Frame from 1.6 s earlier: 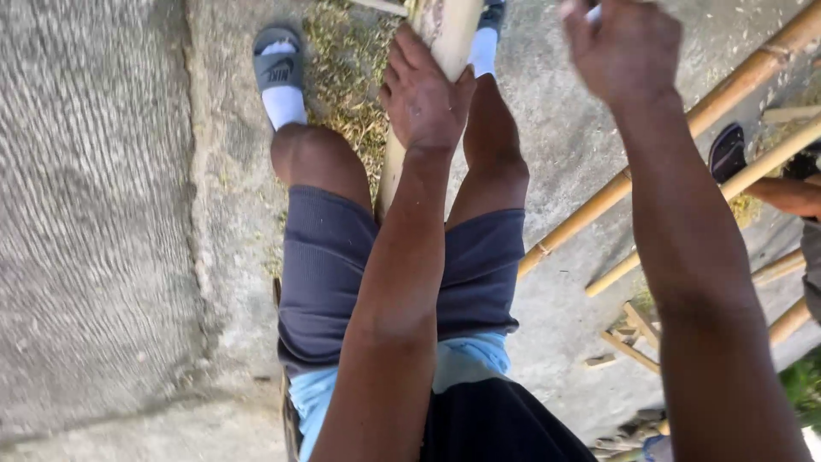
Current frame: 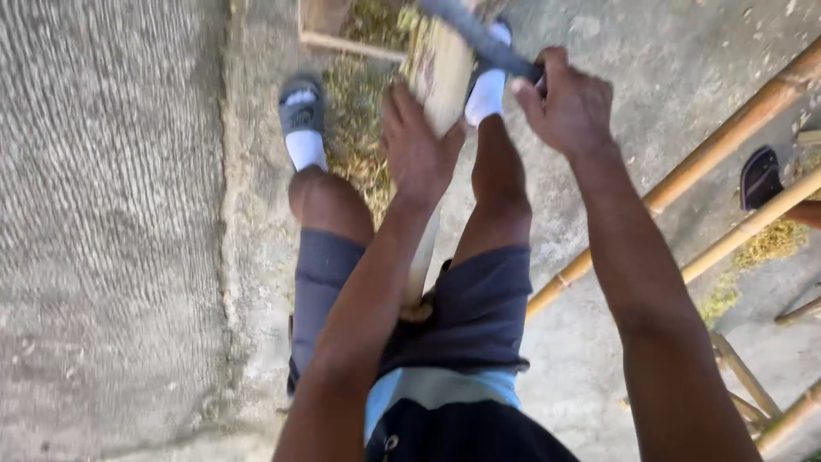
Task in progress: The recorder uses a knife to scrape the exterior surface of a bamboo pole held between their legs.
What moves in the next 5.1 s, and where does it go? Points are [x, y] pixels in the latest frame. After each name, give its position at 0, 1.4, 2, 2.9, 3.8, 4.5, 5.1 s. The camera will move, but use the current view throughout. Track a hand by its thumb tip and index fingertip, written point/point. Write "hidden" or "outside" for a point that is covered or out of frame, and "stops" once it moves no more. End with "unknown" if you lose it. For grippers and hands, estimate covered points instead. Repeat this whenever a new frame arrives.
long dark machete knife: [494, 51] outside outside outside outside outside outside
left hand: [462, 123]/[392, 78] outside outside [443, 3]/outside unknown
right hand: [518, 83]/[542, 66] outside outside/[542, 1] outside/[546, 12] outside/[540, 19] outside/[542, 28] outside

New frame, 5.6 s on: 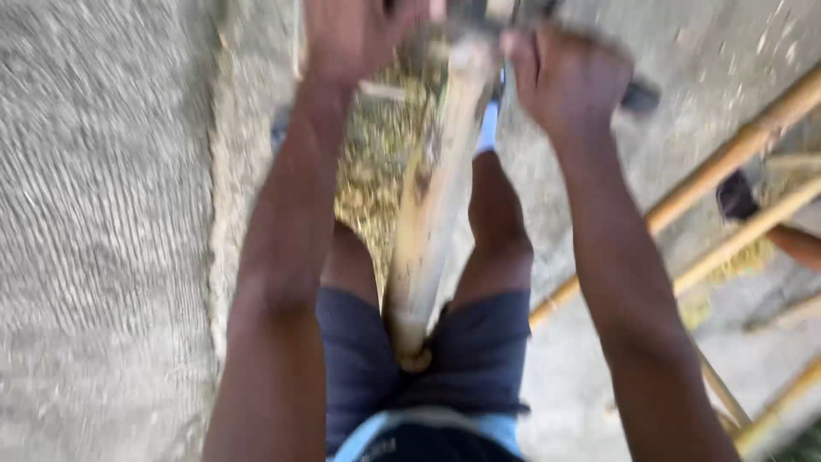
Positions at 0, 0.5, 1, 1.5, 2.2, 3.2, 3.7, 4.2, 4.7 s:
long dark machete knife: [477, 26] [471, 96] [465, 166] [469, 138] [469, 82] [456, 137] [429, 126] [445, 69] [459, 65]
thick pale scraped bamboo pole: [432, 180] [432, 180] [432, 180] [432, 180] [432, 180] [432, 180] [423, 147] [420, 135] [415, 137]
right hand: [516, 66]/[539, 89] [503, 99]/[531, 118] [479, 196]/[497, 184] [508, 144]/[526, 143] [556, 45]/[567, 48] [511, 108]/[533, 108] [512, 135]/[529, 124] [484, 127]/[508, 120] [494, 114]/[502, 114]

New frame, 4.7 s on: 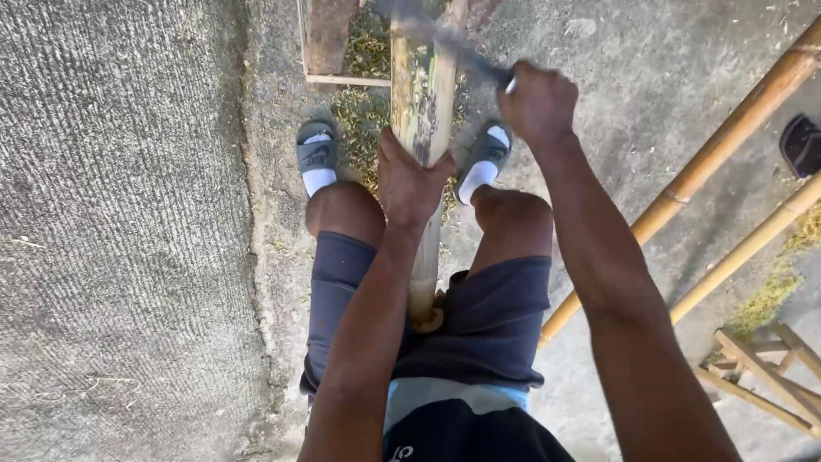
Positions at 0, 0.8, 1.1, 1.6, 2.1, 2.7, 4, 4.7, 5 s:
long dark machete knife: [459, 51] [455, 56] [458, 55] [461, 53] [490, 54] [420, 82] [464, 76] [437, 77] [473, 61]
thick pale scraped bamboo pole: [421, 118] [425, 119] [431, 122] [432, 121] [429, 120] [426, 122] [431, 107] [435, 104] [431, 100]
left hand: [452, 159]/[382, 129] [452, 159]/[386, 128] [456, 159]/[388, 129] [459, 157]/[394, 128] [459, 154]/[392, 127] [456, 155]/[385, 127] [455, 123]/[386, 96] stops
right hand: [498, 93]/[506, 92] [490, 94]/[501, 91] [490, 96]/[503, 88] [489, 94]/[501, 86] [494, 91]/[503, 86] [474, 100]/[482, 92] [484, 105]/[492, 97] [476, 108]/[484, 103] [483, 98]/[495, 91]

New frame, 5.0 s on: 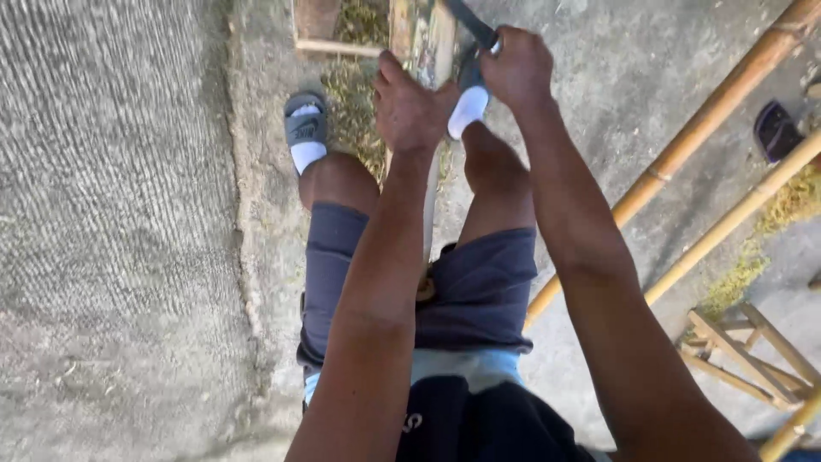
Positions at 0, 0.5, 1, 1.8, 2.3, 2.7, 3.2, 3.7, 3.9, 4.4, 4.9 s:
long dark machete knife: [471, 22] [478, 28] [462, 35] [461, 42] [467, 40] [434, 59] [427, 61] [439, 56] [430, 61] [433, 58] [458, 48]
thick pale scraped bamboo pole: [427, 62] [428, 61] [427, 64] [429, 69] [429, 66] [432, 76] [432, 79] [432, 73] [434, 80] [429, 75] [429, 71]
right hand: [481, 62]/[492, 55] [488, 60]/[497, 55] [478, 77]/[488, 67] [478, 77]/[489, 74] [469, 74]/[479, 67] [466, 75]/[477, 65] [467, 77]/[477, 70] [468, 76]/[476, 70] [467, 74]/[475, 64] [466, 76]/[480, 65] [479, 64]/[489, 60]

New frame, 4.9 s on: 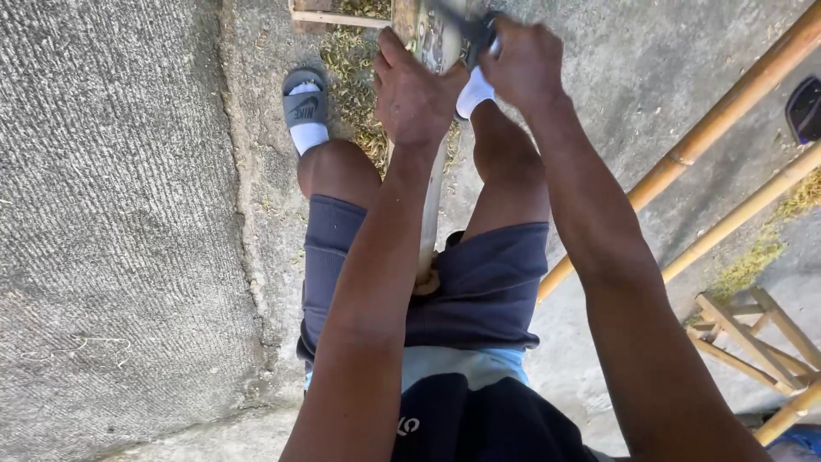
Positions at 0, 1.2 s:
right hand: [485, 41]/[496, 37] [471, 46]/[479, 32]

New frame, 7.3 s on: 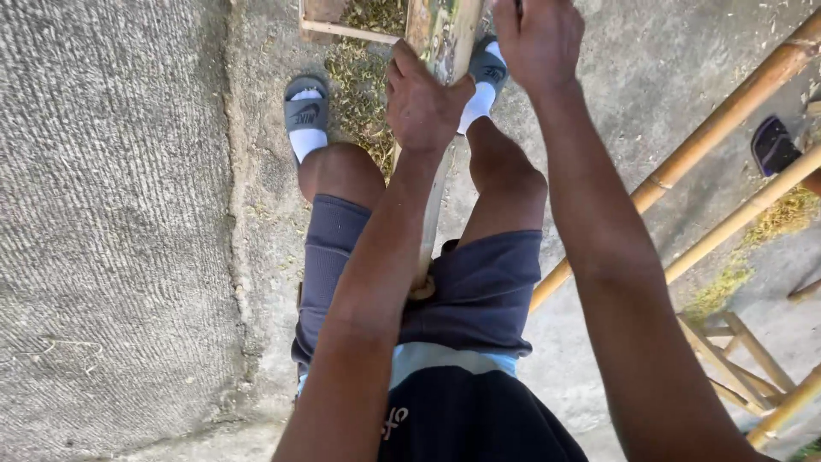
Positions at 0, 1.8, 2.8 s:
long dark machete knife: [517, 8] [451, 59] outside
thick pale scraped bamboo pole: [443, 54] [431, 103] [431, 103]
left hand: [468, 83]/[402, 44] [380, 45]/[370, 46] outside
right hand: [506, 1]/[519, 7] [513, 53]/[527, 55] unknown

